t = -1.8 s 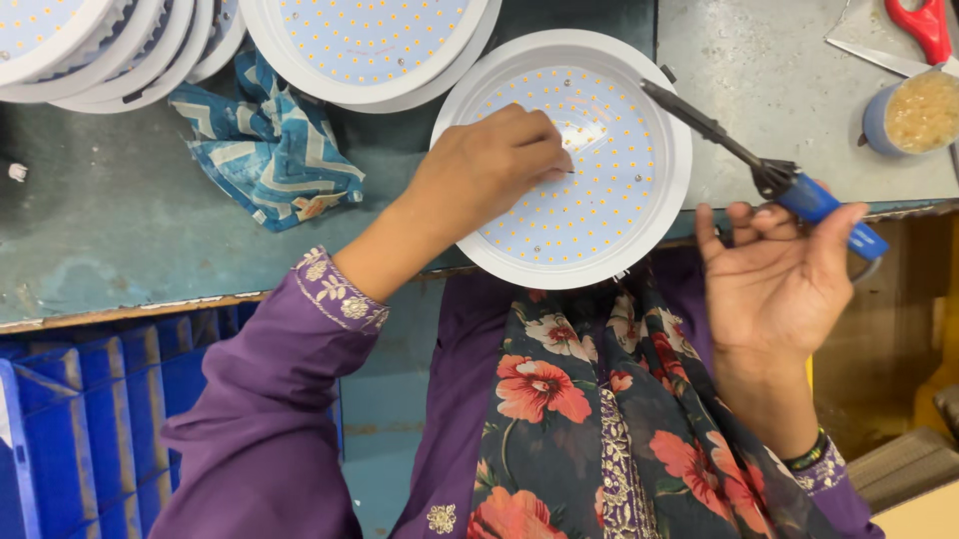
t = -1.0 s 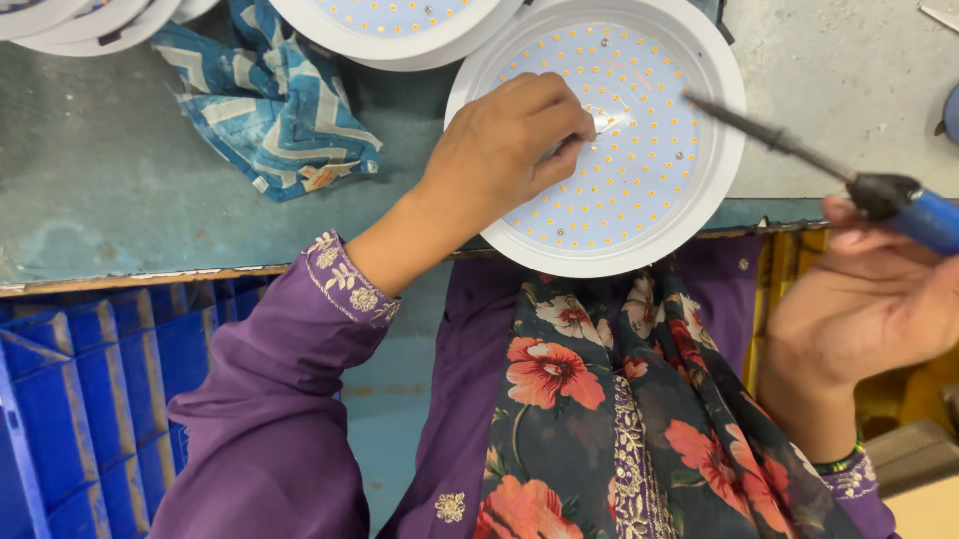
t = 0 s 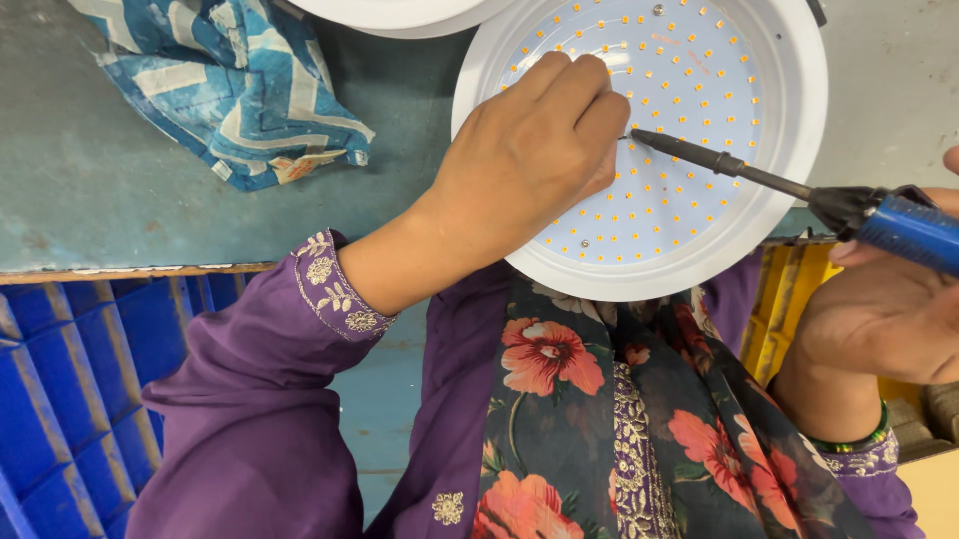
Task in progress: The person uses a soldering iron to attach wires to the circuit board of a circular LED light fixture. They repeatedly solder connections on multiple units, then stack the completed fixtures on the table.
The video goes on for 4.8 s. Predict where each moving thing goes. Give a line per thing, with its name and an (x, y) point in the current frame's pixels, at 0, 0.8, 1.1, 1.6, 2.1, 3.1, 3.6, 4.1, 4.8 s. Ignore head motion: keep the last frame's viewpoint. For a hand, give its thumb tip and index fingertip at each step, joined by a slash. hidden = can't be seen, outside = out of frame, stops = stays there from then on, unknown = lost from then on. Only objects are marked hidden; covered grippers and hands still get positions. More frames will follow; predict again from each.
blue-handled soldering iron: (847, 210) (840, 211) (832, 214) outside outside outside outside outside outside
round white LED fixture: (640, 127) (640, 127) (640, 127) (640, 127) (270, 484) hidden hidden hidden hidden
round white LED fixture: outside outside outside outside outside outside hidden (659, 164) (685, 104)
left hand: (587, 134)/(591, 123) (587, 132)/(593, 125) (590, 136)/(596, 121) (572, 176)/(592, 118) (310, 451)/(300, 431) outside outside (569, 293)/(596, 278) (626, 104)/(628, 70)
right hand: outside/(894, 200) outside/(890, 209) outside/(887, 220) outside outside outside outside outside outside

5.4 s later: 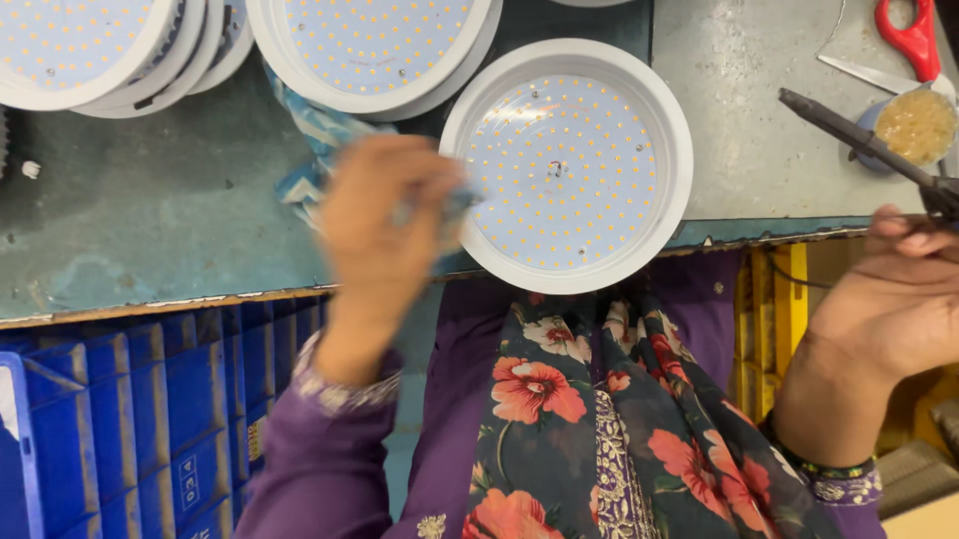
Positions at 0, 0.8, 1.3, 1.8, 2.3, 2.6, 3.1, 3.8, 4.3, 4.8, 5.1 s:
blue-handled soldering iron: (935, 192) (925, 211) (929, 207) (912, 195) (861, 210) (850, 205) (799, 173) (762, 197) (791, 184) (838, 198) (818, 204)
round white LED fixture: (565, 166) (565, 166) (565, 166) (565, 166) (565, 166) (565, 166) (565, 166) (560, 189) (567, 184) stops
blue and white zigzag cloth: (352, 172) (358, 183) (355, 202) (332, 189) stops
left hand: (437, 173)/(432, 165) (535, 167)/(519, 156) (505, 138)/(446, 154) (485, 189)/(460, 167) (518, 186)/(505, 164) (517, 168)/(505, 160) (533, 172)/(530, 156) (543, 201)/(551, 186) (559, 197)/(561, 187) (554, 201)/(551, 195) (556, 192)/(543, 187)
right hand: outside/(920, 276) outside/(914, 286) outside/(932, 301) outside/(905, 271) (950, 267)/(892, 245) (942, 265)/(886, 237) (881, 231)/(831, 193) (838, 221)/(773, 230) (876, 233)/(795, 235) (904, 263)/(817, 255) (893, 272)/(809, 261)

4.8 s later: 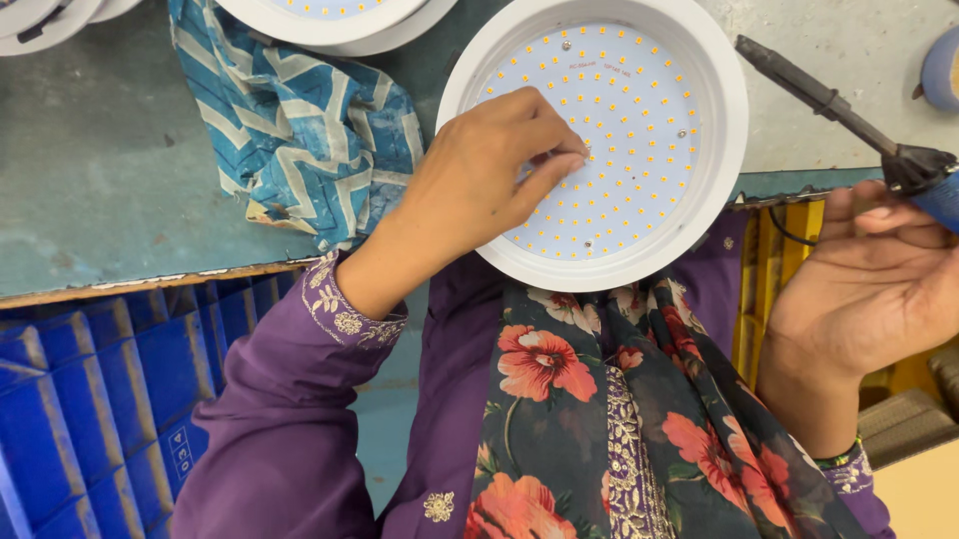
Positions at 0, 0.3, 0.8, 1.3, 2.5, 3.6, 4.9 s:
blue-handled soldering iron: (914, 169) (887, 176) (860, 204) (771, 222) (733, 225) (906, 130) (876, 133)
left hand: (572, 165)/(569, 157) (575, 153)/(560, 147) (561, 160)/(561, 147) (559, 168)/(561, 153) (557, 167)/(551, 161) (546, 296)/(579, 260) (554, 142)/(564, 125)
right hand: outside/(874, 237) outside/(863, 243) (955, 298)/(854, 247) (907, 295)/(873, 232) (848, 297)/(835, 241) outside/(909, 210) (941, 247)/(907, 175)

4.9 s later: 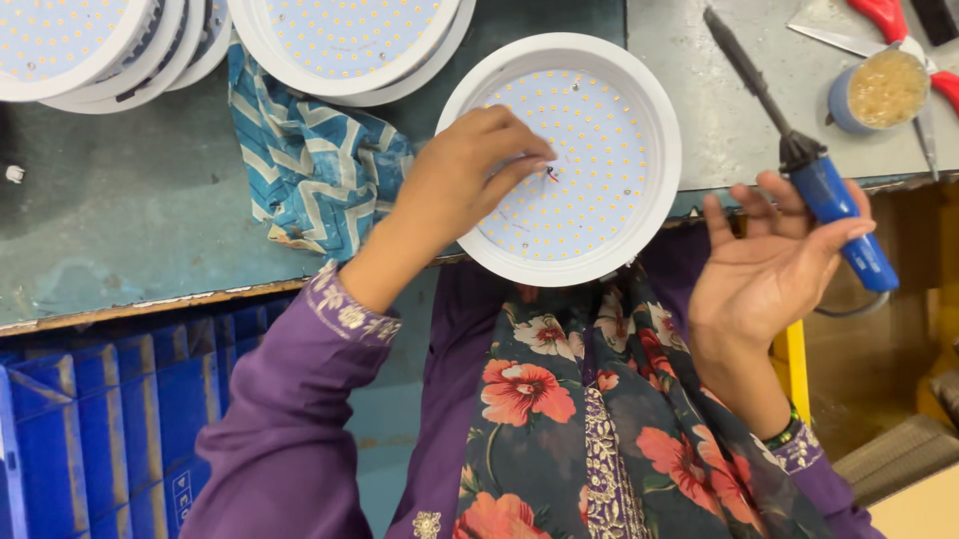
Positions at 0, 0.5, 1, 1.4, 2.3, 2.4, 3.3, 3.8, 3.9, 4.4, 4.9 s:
blue-handled soldering iron: (803, 154) (801, 159) (826, 173) (828, 236) (701, 257) (700, 256) (724, 259) (687, 256) (683, 255) (674, 261) (774, 255)
left hand: (536, 173)/(543, 159) (549, 166)/(554, 156) (557, 181)/(558, 166) (552, 177)/(549, 166) (537, 174)/(541, 166) (536, 174)/(538, 167) (532, 178)/(535, 169) (532, 172)/(527, 170) (533, 171)/(526, 171) (532, 170)/(524, 172) (533, 177)/(534, 169)
right hand: (868, 243)/(837, 188) (872, 243)/(836, 195) (895, 271)/(860, 215) (897, 322)/(832, 265) (773, 317)/(793, 273) (770, 316)/(792, 269) (802, 327)/(810, 283) (746, 309)/(769, 268) (738, 302)/(761, 263) (725, 308)/(750, 273) (873, 316)/(840, 269)

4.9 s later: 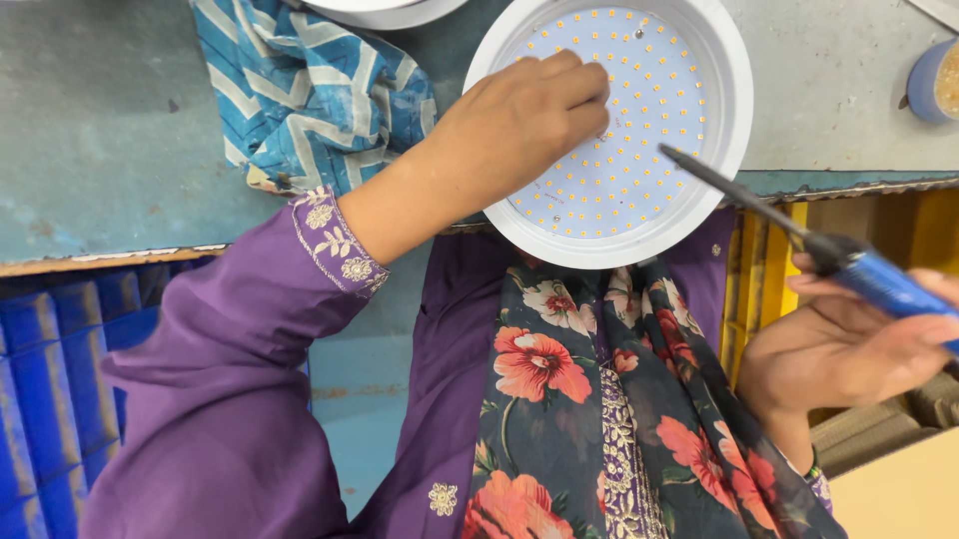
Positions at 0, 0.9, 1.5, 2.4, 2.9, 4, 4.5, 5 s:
blue-handled soldering iron: (833, 256) (936, 26) outside outside (832, 156) (818, 119) stops
round white LED fixture: (607, 121) outside outside hidden hidden hidden hidden hidden
round white LED fixture: (367, 2) (367, 2) outside (603, 175) (614, 161) (612, 167) stops
left hand: (589, 137)/(593, 127) outside outside (505, 284)/(530, 272) (611, 214)/(605, 154) (572, 183)/(576, 158) (599, 161)/(584, 150) (590, 156)/(589, 138)
right hand: (941, 335)/(902, 279) (955, 248)/(931, 219) outside/(937, 278) outside (903, 241)/(861, 178) (900, 215)/(860, 150) (902, 216)/(862, 149) (904, 214)/(854, 153)

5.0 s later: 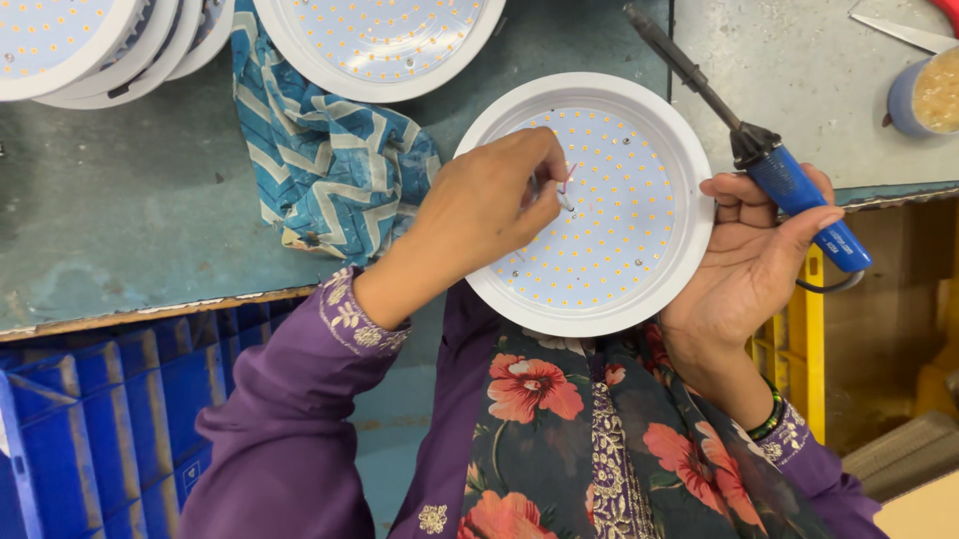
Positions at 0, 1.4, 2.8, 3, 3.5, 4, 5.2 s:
blue-handled soldering iron: (757, 148) (887, 89) (708, 295) (705, 293) (711, 294) (707, 297) (794, 291)
round white LED fixture: (581, 205) (546, 201) stops
left hand: (552, 196)/(549, 181) (538, 206)/(533, 191) (532, 220)/(525, 205) (532, 219)/(523, 206) (531, 218)/(521, 209) (530, 221)/(522, 211) (535, 224)/(528, 200)
right hand: (839, 223)/(793, 172) (931, 202)/(838, 159) (801, 375)/(805, 305) (798, 371)/(804, 302) (806, 370)/(796, 297) (800, 368)/(807, 304) (901, 363)/(816, 312)

